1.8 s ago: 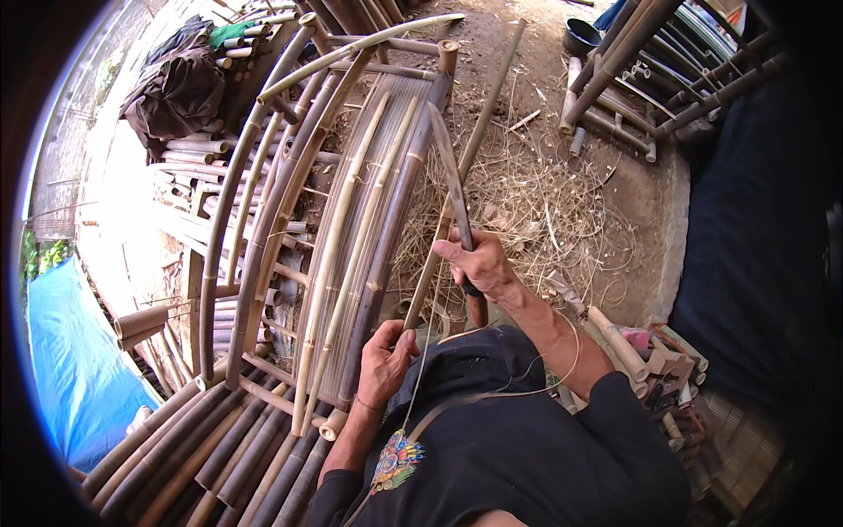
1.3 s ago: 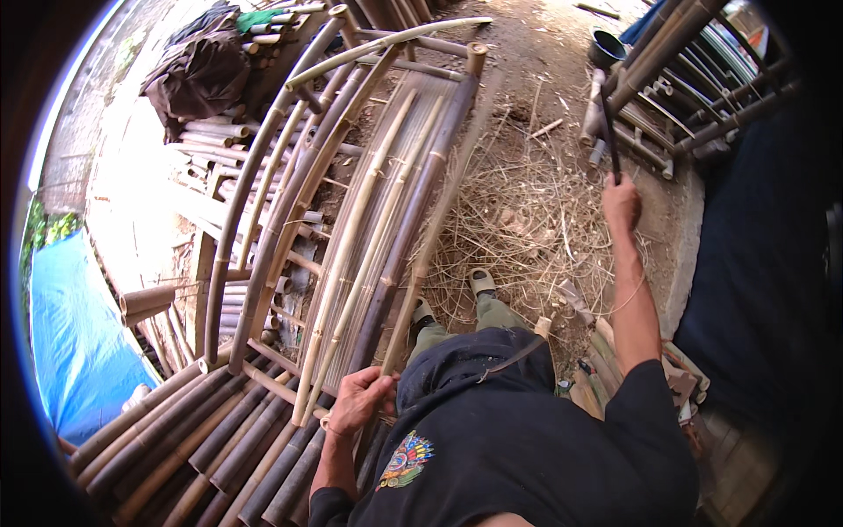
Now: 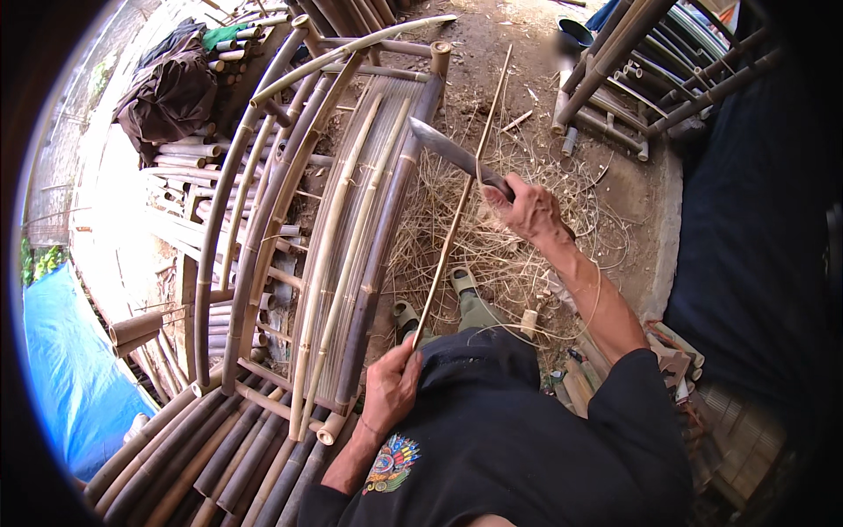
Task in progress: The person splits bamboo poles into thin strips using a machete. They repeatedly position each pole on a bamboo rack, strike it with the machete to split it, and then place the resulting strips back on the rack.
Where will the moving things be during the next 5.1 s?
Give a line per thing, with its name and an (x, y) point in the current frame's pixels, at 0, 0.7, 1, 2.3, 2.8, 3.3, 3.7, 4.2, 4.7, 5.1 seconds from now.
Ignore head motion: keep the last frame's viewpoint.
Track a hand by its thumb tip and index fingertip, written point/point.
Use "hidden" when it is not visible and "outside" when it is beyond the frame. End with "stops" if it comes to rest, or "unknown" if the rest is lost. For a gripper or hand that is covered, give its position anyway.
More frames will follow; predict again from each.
machete with wooden handle: (483, 173) (560, 105) (436, 234) (629, 112) (505, 211) (530, 279) (366, 189) (327, 128) (344, 104) (342, 99)
long thin bamboo strip: (464, 200) (429, 223) (453, 133) (456, 239) (157, 433) (290, 332) (284, 312) (280, 221) (290, 190) (283, 189)
left hand: (416, 355)/(415, 335) (366, 386)/(367, 362) (410, 294)/(414, 274) (395, 454)/(397, 439) (194, 439)/(198, 415) (185, 469)/(191, 463) (213, 430)/(215, 427) (230, 326)/(232, 322) (232, 233)/(234, 233) (234, 232)/(238, 231)
right hand: (484, 195)/(506, 200) (568, 131)/(572, 152) (443, 258)/(468, 244) (612, 78)/(610, 105) (522, 228)/(530, 218) (518, 267)/(522, 274) (349, 193)/(360, 200) (318, 137)/(332, 132) (337, 110)/(346, 108) (338, 99)/(349, 101)

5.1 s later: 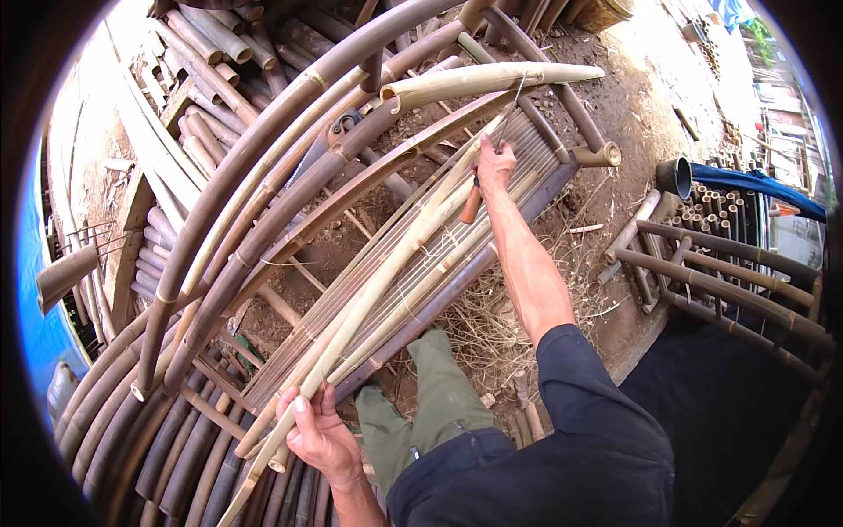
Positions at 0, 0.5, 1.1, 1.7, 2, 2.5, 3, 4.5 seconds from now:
machete with wooden handle: (494, 148) (462, 231) (449, 249) stops
long thin bamboo strip: (369, 296) (318, 271) (245, 335) (235, 471) (274, 387) (351, 289) (367, 290) (318, 310)
left hand: (294, 400)/(291, 383) (171, 438)/(174, 423) (162, 365)/(174, 355) unknown
right hand: (486, 139)/(492, 148) (446, 237)/(482, 225) (439, 396)/(445, 381) (445, 436)/(472, 443) (412, 363)/(414, 338) (450, 175)/(452, 169) (462, 158)/(463, 150) (342, 293)/(320, 280)

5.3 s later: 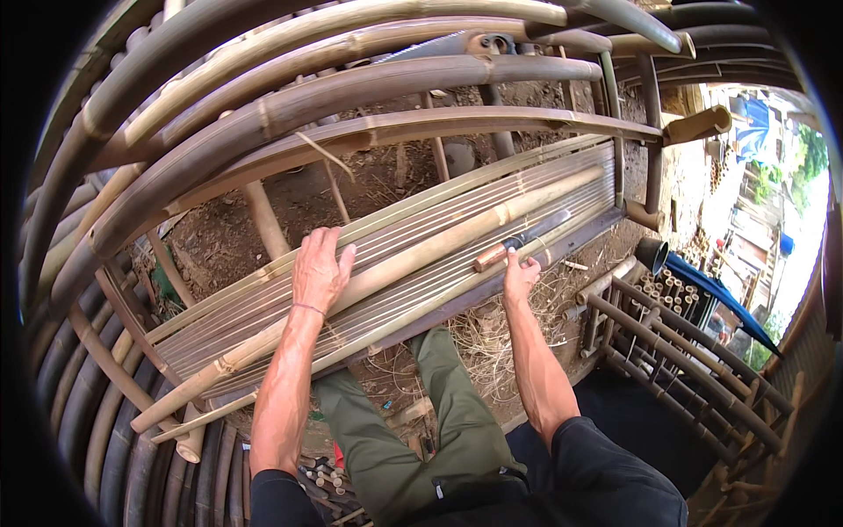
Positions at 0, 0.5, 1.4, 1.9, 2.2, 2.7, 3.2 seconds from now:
machete with wooden handle: (523, 238) (522, 234) (623, 500) outside (576, 523) outside outside
long greenish bamboo slat: (424, 306) (441, 294) (607, 510) hidden hidden hidden hidden
left hand: (351, 256)/(335, 235) (373, 342)/(353, 337) (465, 526)/(450, 509) unknown
right hand: (504, 250)/(523, 256) (478, 244)/(505, 253) (601, 490)/(598, 478) outside (543, 526)/(558, 510) outside/(441, 525) outside

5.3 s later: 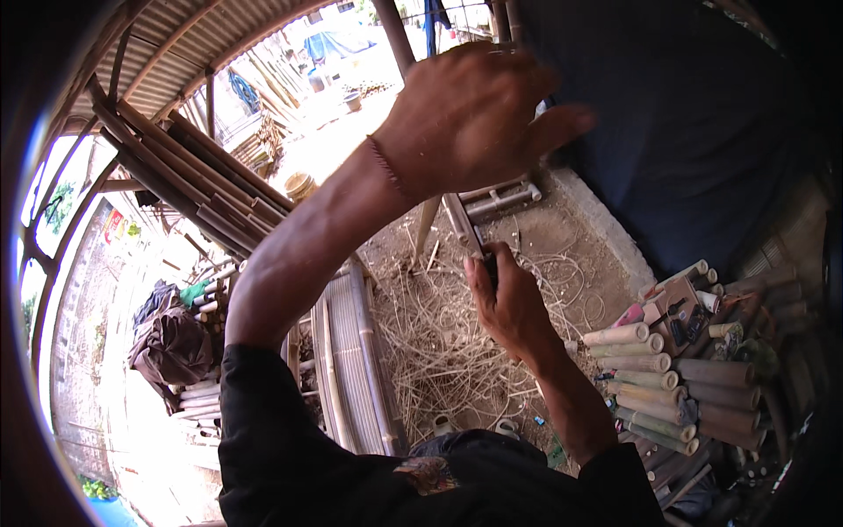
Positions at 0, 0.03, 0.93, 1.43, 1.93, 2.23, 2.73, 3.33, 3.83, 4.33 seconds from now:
machete with wooden handle: (477, 250) (475, 247) (452, 238) (385, 191) (389, 215) (408, 154) (411, 199) (444, 267) (472, 258) (478, 346)
long greenish bamboo slat: (429, 211) (429, 213) (403, 196) (347, 175) (402, 240) (398, 227) (389, 229) (400, 266) (456, 278) (462, 258)
narrow bamboo strip: hidden hidden hidden hidden hidden hidden hidden hidden (445, 156) (438, 243)
left hand: (558, 134)/(531, 105) (572, 123)/(544, 90) (408, 168)/(409, 145) (341, 72)/(345, 60) (343, 40)/(351, 42) (354, 40)/(354, 47) (374, 28)/(368, 37) (391, 36)/(390, 46) (482, 179)/(476, 182) (474, 201)/(467, 197)
right hand: (464, 264)/(474, 263) (462, 263)/(473, 263) (441, 246)/(461, 250) (363, 210)/(389, 205) (345, 181)/(379, 195) (383, 172)/(413, 172) (401, 219)/(434, 225) (437, 285)/(454, 295) (473, 283)/(492, 277) (467, 352)/(484, 356)

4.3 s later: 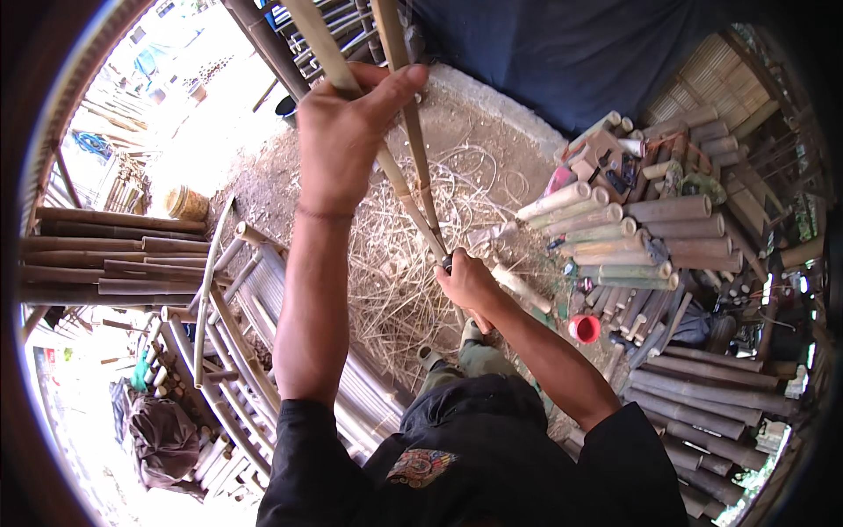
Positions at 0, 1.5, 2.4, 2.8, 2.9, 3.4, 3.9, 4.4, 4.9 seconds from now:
machete with wooden handle: (445, 260) (438, 308) (434, 303) (434, 308) (435, 309) (458, 329) (430, 300) (354, 217) (265, 377)
long greenish bamboo slat: (419, 158) (383, 239) (393, 248) (390, 253) (383, 253) (387, 265) (324, 317) (155, 329) (254, 372)
narrow bamboo strip: (379, 152) (363, 242) (419, 232) (409, 242) (402, 244) (406, 251) (326, 292) (236, 342) (160, 388)
left hand: (416, 79)/(397, 83) (406, 244)/(402, 244) (350, 215)/(350, 238) (363, 241)/(367, 237) (355, 241)/(360, 238) (345, 251)/(354, 245) (102, 328)/(101, 318) (130, 321)/(128, 312) (203, 413)/(192, 422)
right hand: (438, 271)/(456, 267) (434, 314)/(444, 317) (439, 315)/(444, 315) (435, 322)/(438, 323) (433, 324)/(436, 326) (461, 341)/(464, 345) (507, 324)/(511, 324) (361, 253)/(350, 243) (260, 387)/(262, 390)

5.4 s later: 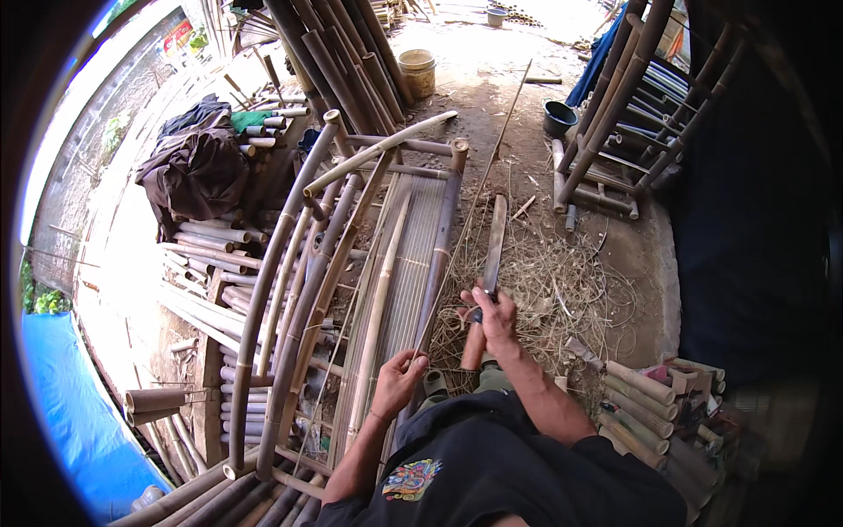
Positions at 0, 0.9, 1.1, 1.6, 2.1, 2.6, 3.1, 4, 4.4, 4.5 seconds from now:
machete with wooden handle: (490, 281) (582, 183) (559, 188) (509, 204) (511, 220) (565, 254) (585, 297) (516, 213) (540, 201) (525, 232)
long greenish bamboo slat: (468, 221) (530, 197) (515, 203) (492, 207) (492, 211) (373, 227) (429, 225) (510, 190) (517, 209) (521, 219)
left hand: (418, 356)/(426, 361) (522, 253)/(517, 241) (517, 256)/(514, 245) (493, 249)/(490, 238) (494, 244)/(495, 240) (388, 265)/(406, 253) (424, 278)/(410, 263) (470, 325)/(468, 317) (448, 350)/(448, 343) (445, 353)/(445, 345)
right hand: (478, 289)/(480, 284) (588, 203)/(593, 192) (567, 207)/(576, 207) (513, 221)/(528, 224) (509, 230)/(527, 224) (576, 264)/(560, 283) (587, 288)/(578, 306) (518, 223)/(535, 229) (543, 223)/(553, 228) (543, 231)/(553, 229)

